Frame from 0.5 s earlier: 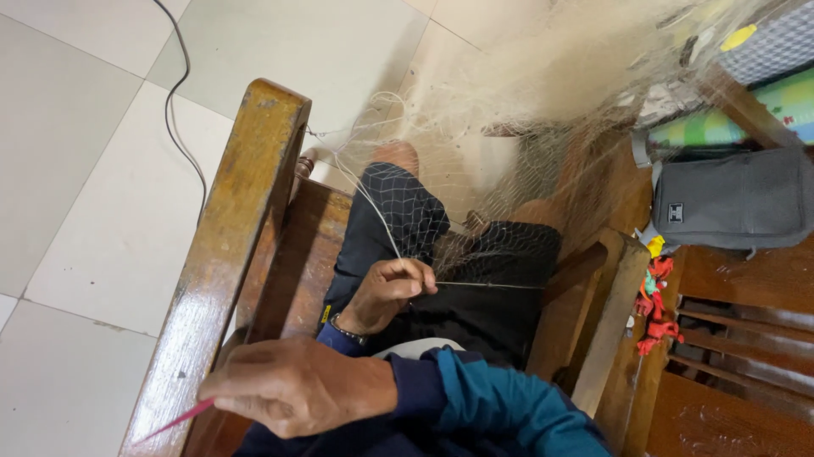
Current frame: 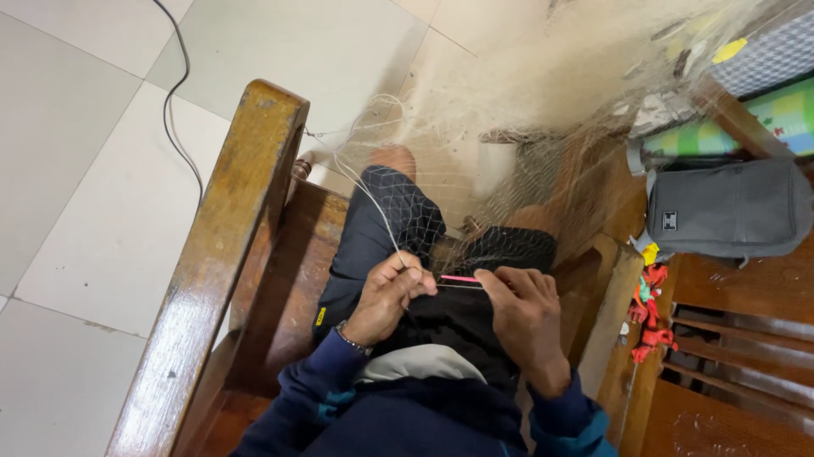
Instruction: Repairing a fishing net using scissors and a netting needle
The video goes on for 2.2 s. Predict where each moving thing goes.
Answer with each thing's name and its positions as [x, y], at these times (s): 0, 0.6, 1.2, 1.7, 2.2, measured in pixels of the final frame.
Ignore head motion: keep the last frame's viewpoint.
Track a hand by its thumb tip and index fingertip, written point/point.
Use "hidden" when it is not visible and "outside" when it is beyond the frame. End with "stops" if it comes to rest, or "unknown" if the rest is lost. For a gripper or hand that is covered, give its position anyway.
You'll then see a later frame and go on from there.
pink netting needle: [468, 279] [415, 267] [375, 306] [256, 432] [631, 169]
left hand: [418, 269]/[421, 270] [420, 271]/[422, 264] [418, 272]/[425, 270] [423, 276]/[424, 278] [434, 285]/[421, 279]
right hand: [490, 283]/[474, 276] [428, 279]/[425, 265] [412, 294]/[409, 293] [282, 418]/[275, 401] [611, 192]/[581, 183]

